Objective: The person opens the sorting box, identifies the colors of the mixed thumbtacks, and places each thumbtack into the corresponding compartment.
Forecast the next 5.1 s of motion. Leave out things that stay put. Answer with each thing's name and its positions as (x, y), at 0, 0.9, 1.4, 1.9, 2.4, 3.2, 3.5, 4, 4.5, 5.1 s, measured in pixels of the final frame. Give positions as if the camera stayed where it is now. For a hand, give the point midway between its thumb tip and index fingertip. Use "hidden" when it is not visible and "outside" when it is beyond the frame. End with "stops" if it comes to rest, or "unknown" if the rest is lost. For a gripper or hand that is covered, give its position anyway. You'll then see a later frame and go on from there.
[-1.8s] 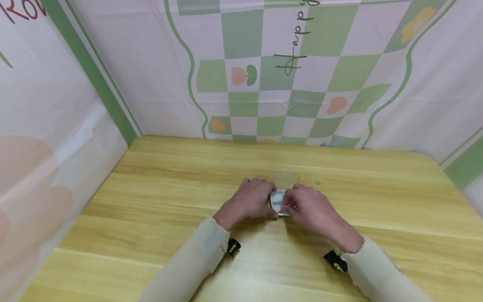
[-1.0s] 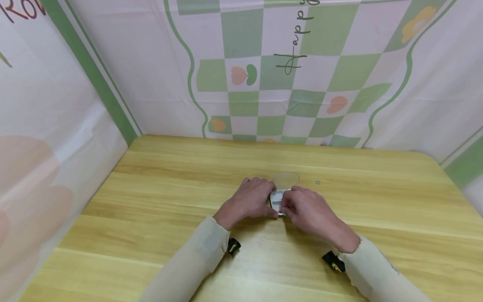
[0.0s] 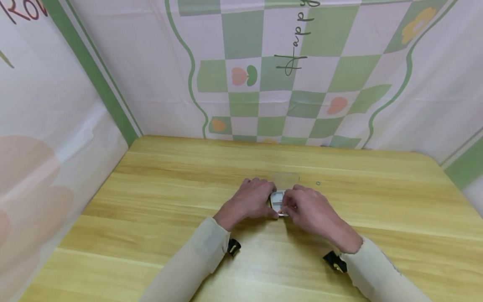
right hand: (295, 210) (302, 202) (306, 199) (311, 196) (314, 194) (318, 190) (321, 188) (324, 186) stops

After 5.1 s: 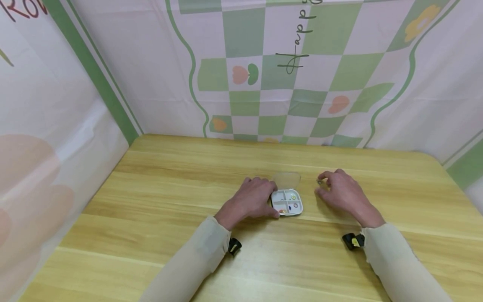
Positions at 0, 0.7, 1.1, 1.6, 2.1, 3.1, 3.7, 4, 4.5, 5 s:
silver thumbtack: (320, 182) (320, 185) (320, 187) (320, 189) (320, 191) (318, 191) (310, 190) (307, 191) (296, 193) (291, 194)
right hand: (327, 185) (328, 189) (328, 190) (330, 191) (330, 193) (327, 192) (320, 192) (317, 194) (308, 196) (305, 198)

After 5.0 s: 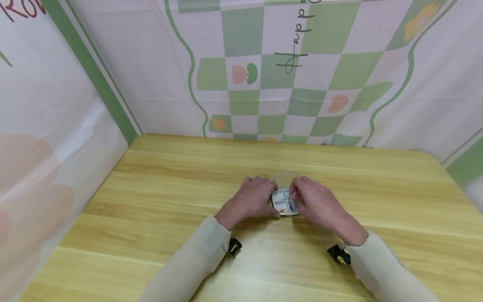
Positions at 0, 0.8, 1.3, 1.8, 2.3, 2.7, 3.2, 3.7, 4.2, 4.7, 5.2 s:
silver thumbtack: (291, 194) (286, 194) (282, 194) (281, 195) (280, 198) stops
right hand: (304, 197) (299, 196) (295, 196) (294, 196) (293, 196) (295, 196) (304, 195) (314, 195) (316, 186) (306, 190) (309, 182)

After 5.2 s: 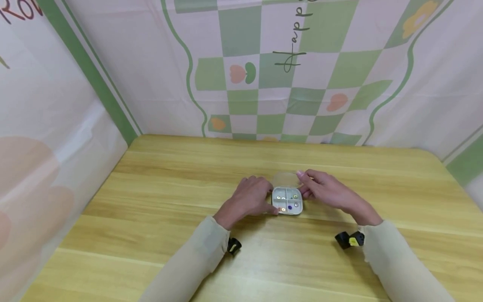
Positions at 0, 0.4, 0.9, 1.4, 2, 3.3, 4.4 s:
left hand: (285, 207) (285, 205) (286, 207) (290, 198) (291, 198) (291, 198) (289, 204)
right hand: (309, 182) (307, 189) (304, 197) (303, 199) (303, 200) (303, 202) (301, 208)

